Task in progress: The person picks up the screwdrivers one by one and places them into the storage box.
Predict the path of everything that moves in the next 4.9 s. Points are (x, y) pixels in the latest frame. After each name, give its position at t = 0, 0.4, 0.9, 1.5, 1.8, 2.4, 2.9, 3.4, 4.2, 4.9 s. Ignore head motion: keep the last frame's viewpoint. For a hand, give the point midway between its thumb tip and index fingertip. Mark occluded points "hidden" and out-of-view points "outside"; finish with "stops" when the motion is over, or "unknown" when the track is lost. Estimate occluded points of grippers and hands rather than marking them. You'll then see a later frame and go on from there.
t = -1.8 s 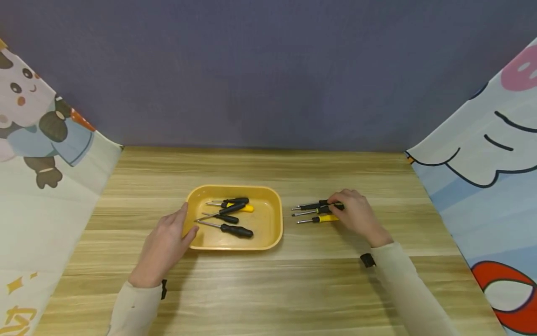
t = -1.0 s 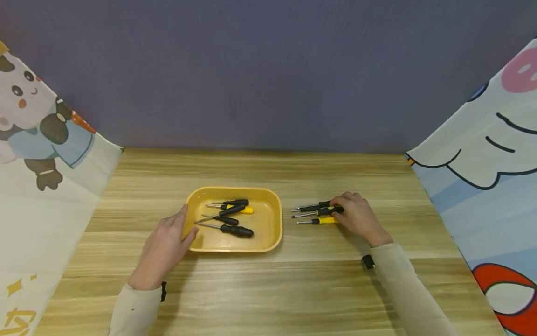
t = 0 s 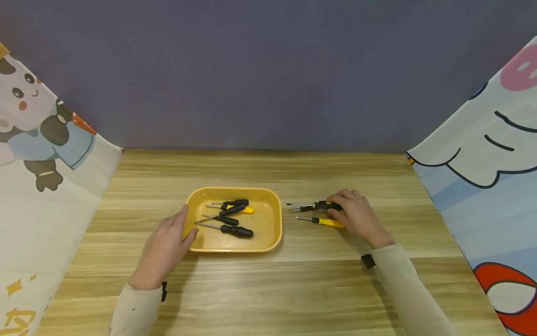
large black screwdriver: (318, 205) (307, 198) (264, 192) (224, 200) (220, 203) (226, 205) (230, 208) stops
right hand: (331, 208) (320, 203) (278, 195) (236, 200) (231, 202) (236, 204) (237, 200) (264, 201) (324, 216) (334, 224)

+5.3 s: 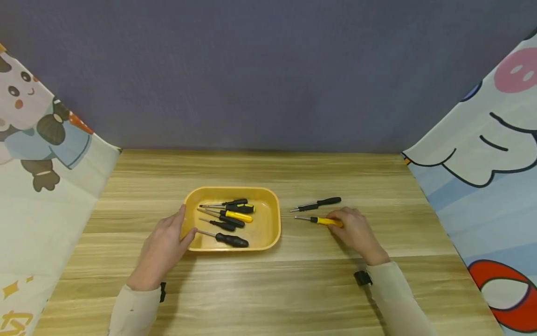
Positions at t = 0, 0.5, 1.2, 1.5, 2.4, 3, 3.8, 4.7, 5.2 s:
yellow screwdriver with black collar: (319, 220) (319, 220) (308, 205) (282, 194) (220, 195) (223, 200) stops
right hand: (331, 224) (333, 223) (321, 207) (295, 196) (231, 193) (234, 199) (243, 191) (297, 195) (328, 198)

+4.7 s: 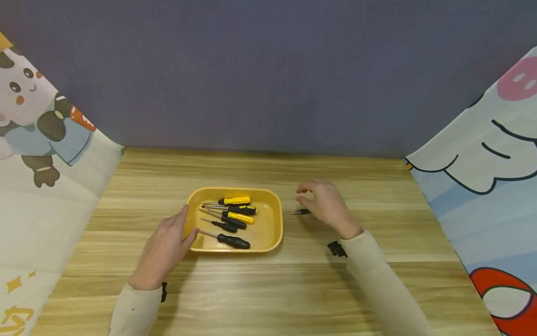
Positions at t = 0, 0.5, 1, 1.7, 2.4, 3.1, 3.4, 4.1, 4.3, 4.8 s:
slim black screwdriver: (321, 206) (321, 206) (322, 206) (322, 204) (308, 190) (248, 187) (228, 189) (223, 196) (223, 200) (230, 211)
right hand: (299, 198) (329, 202) (334, 205) (334, 203) (321, 191) (261, 183) (238, 184) (232, 193) stops

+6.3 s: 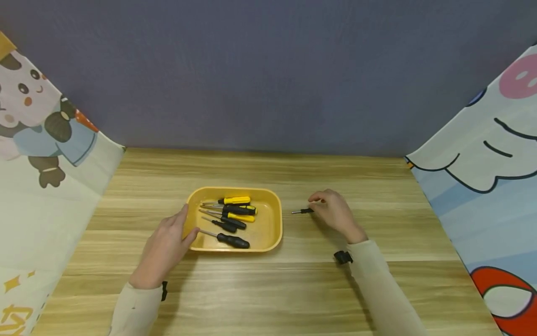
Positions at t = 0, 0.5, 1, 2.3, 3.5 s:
small black screwdriver: (306, 211) (306, 210) (307, 210) (260, 187) (230, 203)
right hand: (312, 204) (314, 211) (313, 212) (267, 187) (238, 199)

